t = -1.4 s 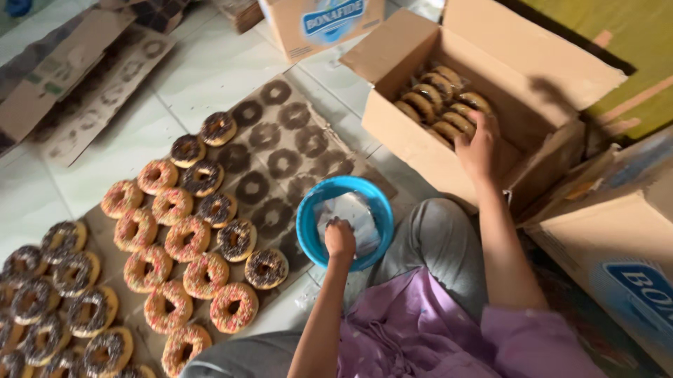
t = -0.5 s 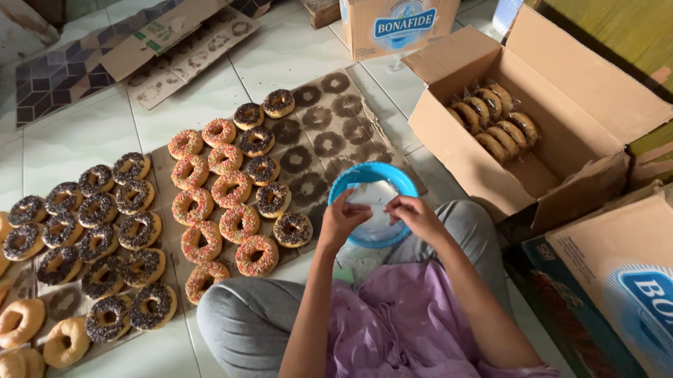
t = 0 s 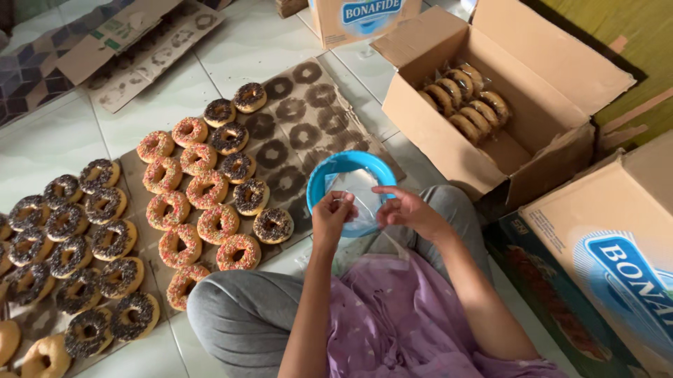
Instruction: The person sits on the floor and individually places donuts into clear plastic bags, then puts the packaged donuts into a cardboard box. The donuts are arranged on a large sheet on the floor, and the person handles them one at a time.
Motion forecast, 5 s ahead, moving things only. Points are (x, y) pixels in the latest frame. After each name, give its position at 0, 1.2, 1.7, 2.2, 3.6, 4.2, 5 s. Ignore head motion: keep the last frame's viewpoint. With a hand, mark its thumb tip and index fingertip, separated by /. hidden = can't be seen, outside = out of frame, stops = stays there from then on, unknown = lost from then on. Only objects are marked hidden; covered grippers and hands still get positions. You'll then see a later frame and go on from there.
chocolate sprinkle donut: (250, 98) (250, 98) (250, 98) (250, 98) (342, 181) (356, 195) (346, 191)
clear plastic bag: (359, 200) (352, 211) (354, 197) (262, 200) (265, 177) (348, 193) (353, 192)
left hand: (352, 198)/(352, 198) (374, 196)/(383, 196) (328, 192)/(342, 184) (235, 189)/(249, 184) (228, 192)/(254, 186) (314, 190)/(319, 175) (343, 203)/(348, 184)
right hand: (384, 211)/(374, 195) (396, 211)/(351, 205) (347, 215)/(345, 190) (273, 211)/(274, 200) (335, 180)/(364, 150) (349, 217)/(384, 172) (392, 197)/(388, 197)

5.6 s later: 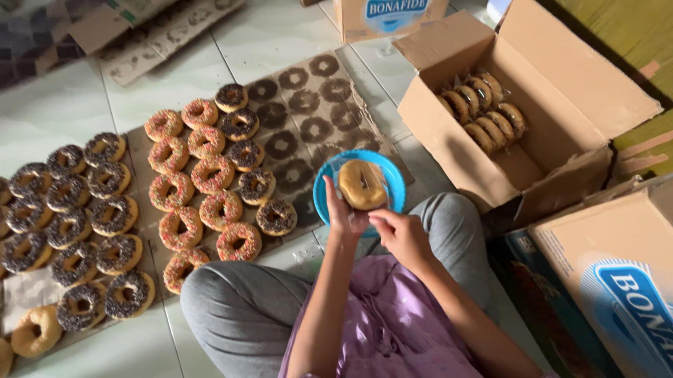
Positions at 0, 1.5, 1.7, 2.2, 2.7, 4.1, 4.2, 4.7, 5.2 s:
chocolate sprinkle donut: (363, 184) (385, 205) (386, 206) (386, 190) (390, 185) (492, 161) (489, 163) (506, 166) (506, 166)
clear plastic bag: (362, 186) (383, 200) (384, 200) (385, 186) (390, 181) (492, 161) (489, 163) (506, 166) (506, 166)
left hand: (323, 179)/(362, 170) (355, 186)/(364, 186) (356, 179)/(362, 181) (355, 167)/(352, 171) (350, 155)/(349, 164) (348, 198)/(347, 193) (349, 198)/(347, 197) (349, 183)/(346, 182) (367, 201)/(362, 175)
right hand: (373, 222)/(371, 217) (401, 175)/(404, 174) (408, 179)/(402, 182) (417, 182)/(411, 172) (423, 169)/(423, 168) (503, 153)/(506, 150) (501, 152)/(503, 149) (375, 185)/(385, 174) (372, 204)/(373, 201)

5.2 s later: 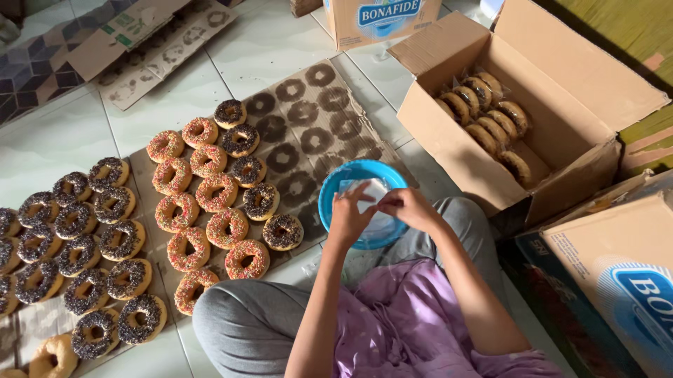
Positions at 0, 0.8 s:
right hand: (381, 209)/(381, 207) (408, 178)/(410, 193)

